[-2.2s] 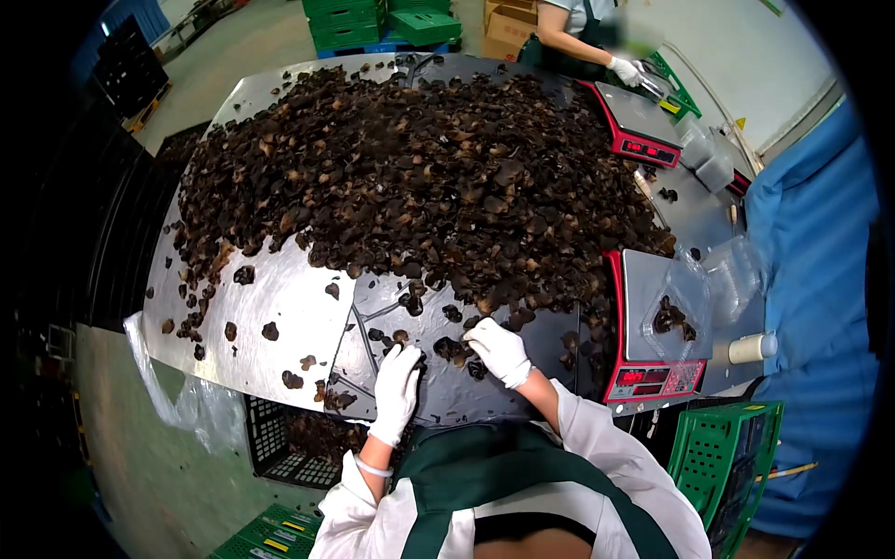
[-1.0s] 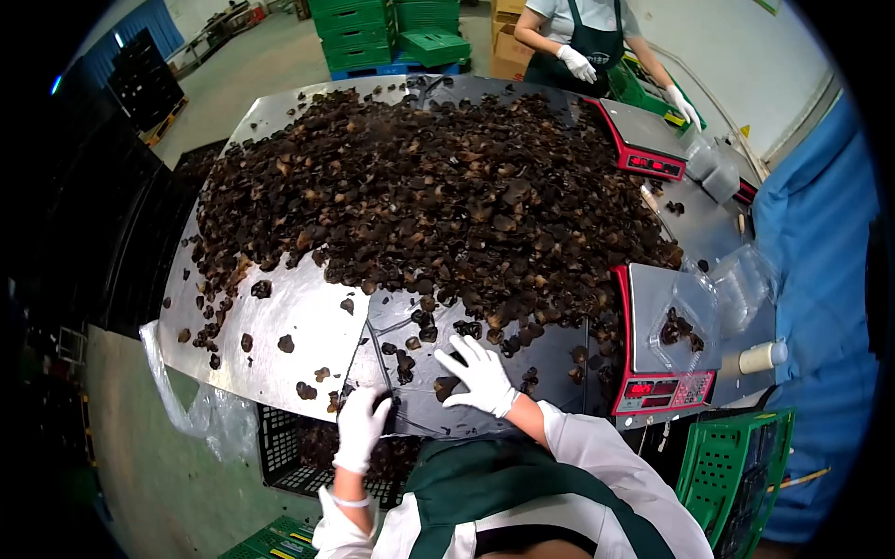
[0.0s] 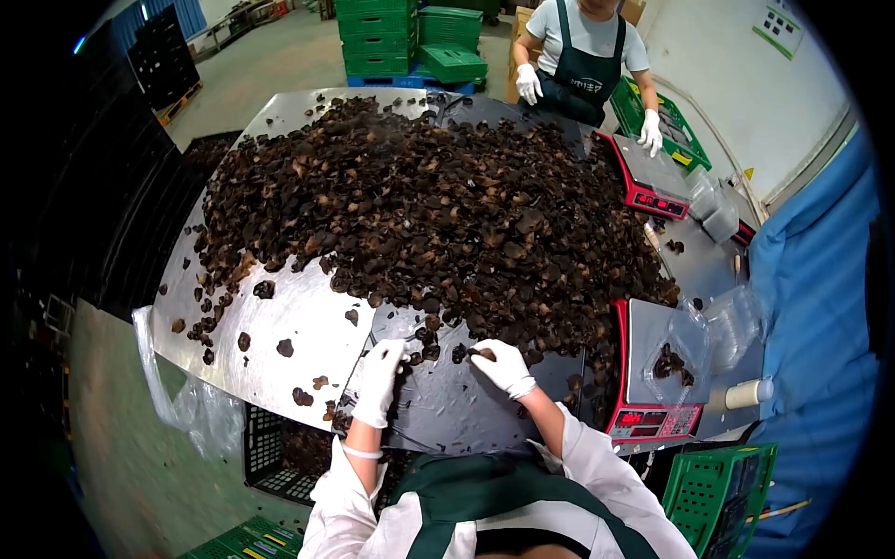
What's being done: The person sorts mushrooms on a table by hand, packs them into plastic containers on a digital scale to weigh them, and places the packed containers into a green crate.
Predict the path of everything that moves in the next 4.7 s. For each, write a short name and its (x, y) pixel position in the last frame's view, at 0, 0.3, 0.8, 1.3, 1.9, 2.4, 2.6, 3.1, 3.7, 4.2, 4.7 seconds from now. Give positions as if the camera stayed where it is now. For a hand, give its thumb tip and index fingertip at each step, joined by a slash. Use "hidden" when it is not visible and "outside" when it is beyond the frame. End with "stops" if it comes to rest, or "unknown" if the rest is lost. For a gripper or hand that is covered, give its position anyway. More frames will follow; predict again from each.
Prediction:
handful of dark wood ear mushrooms: (482, 355) (508, 366) (554, 368) (688, 372) (685, 381) hidden hidden hidden hidden hidden hidden
small bunch of dark mushrooms: hidden (430, 326) (500, 372) (662, 371) hidden hidden hidden hidden hidden hidden hidden
left hand: (399, 346)/(403, 348) (441, 357)/(435, 336) (493, 355)/(500, 357) (663, 358)/(667, 356) (592, 397)/(590, 387) (403, 369)/(398, 356) (350, 412)/(345, 405) (340, 363)/(322, 345) (477, 216)/(461, 190) (498, 246)/(501, 231) (482, 363)/(486, 342)
right hand: (473, 358)/(475, 348) (516, 339)/(502, 335) (576, 347)/(560, 337) (704, 360)/(700, 353) (713, 378)/(716, 364) (531, 406)/(530, 396) (520, 404)/(520, 393) (537, 404)/(544, 385) (563, 210)/(589, 189) (515, 246)/(525, 218) (511, 365)/(515, 326)

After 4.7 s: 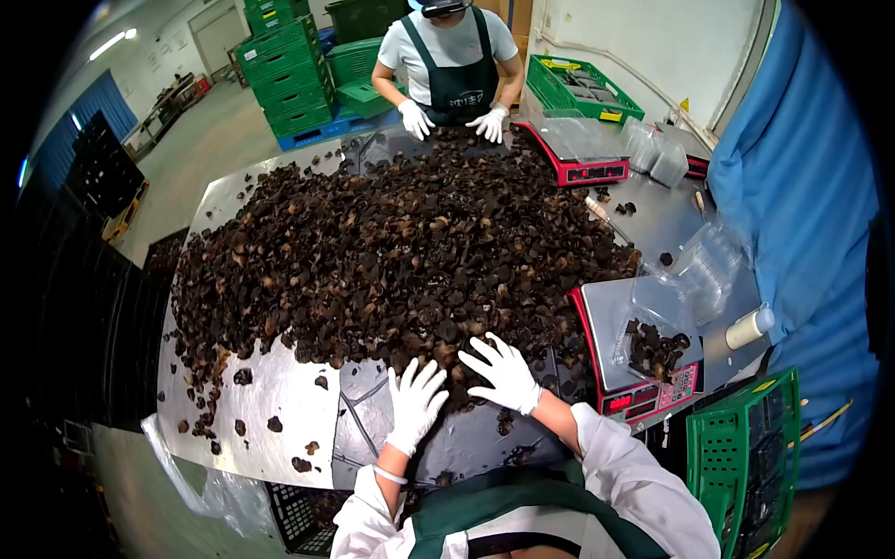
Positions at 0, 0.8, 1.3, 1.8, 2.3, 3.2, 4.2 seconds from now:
handful of dark wood ear mushrooms: hidden hidden hidden (500, 453) (490, 458) (475, 462) (379, 476)
left hand: (446, 395)/(443, 374) (429, 477)/(419, 461) (498, 477)/(496, 459) (500, 461)/(503, 447) (465, 444)/(490, 443) (456, 440)/(484, 439) (363, 472)/(372, 458)
right hand: (472, 389)/(462, 352) (539, 436)/(550, 402) (555, 435)/(555, 416) (547, 418)/(542, 402) (521, 452)/(522, 423) (493, 465)/(489, 451) (411, 435)/(407, 421)

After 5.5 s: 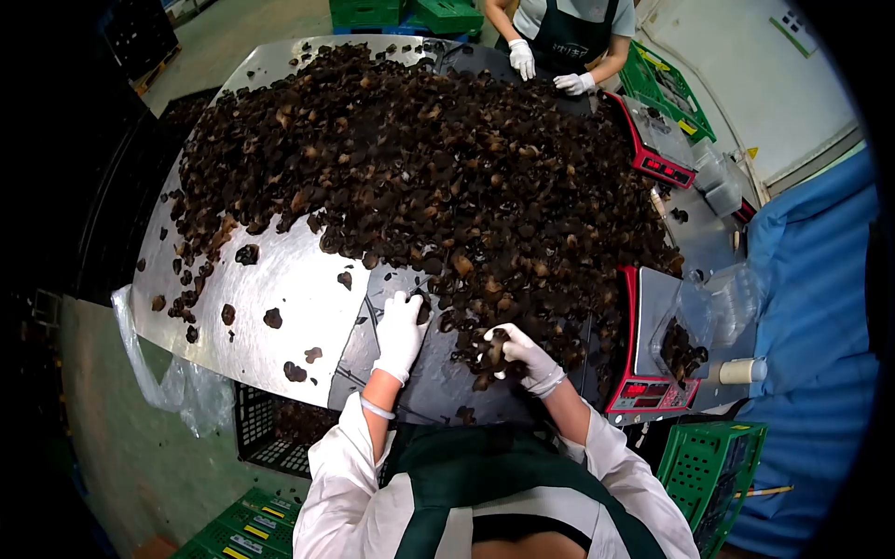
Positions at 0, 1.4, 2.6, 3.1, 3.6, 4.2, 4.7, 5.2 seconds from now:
large brown wood ear mushroom: hidden hidden hidden hidden hidden hidden (503, 331) (543, 366)
left hand: (429, 315)/(418, 301) (643, 327)/(643, 321) (541, 372)/(539, 368) (622, 392)/(622, 386) (457, 419)/(459, 413) (507, 315)/(503, 300) (500, 330)/(503, 324) (531, 379)/(528, 353)
right hand: (498, 345)/(484, 333) (643, 343)/(648, 329) (690, 375)/(699, 359) (697, 372)/(704, 362) (620, 407)/(620, 389) (574, 410)/(574, 390) (561, 392)/(561, 370) (544, 355)/(530, 351)

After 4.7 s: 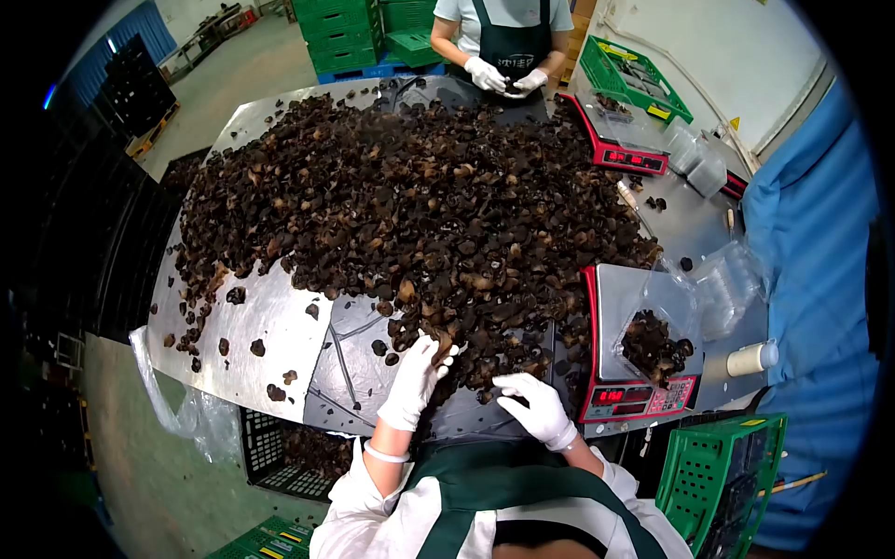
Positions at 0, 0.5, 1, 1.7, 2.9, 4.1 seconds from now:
large brown wood ear mushroom: (441, 345) (478, 377) (461, 395) hidden hidden hidden
left hand: (435, 344)/(442, 339) (460, 389)/(459, 364) (455, 395)/(450, 382) (440, 424)/(435, 418) (431, 400)/(429, 382) (523, 332)/(521, 316)
right hand: (499, 402)/(497, 380) (480, 366)/(468, 363) (469, 385)/(457, 374) (447, 422)/(443, 416) (716, 375)/(725, 366) (698, 362)/(700, 352)

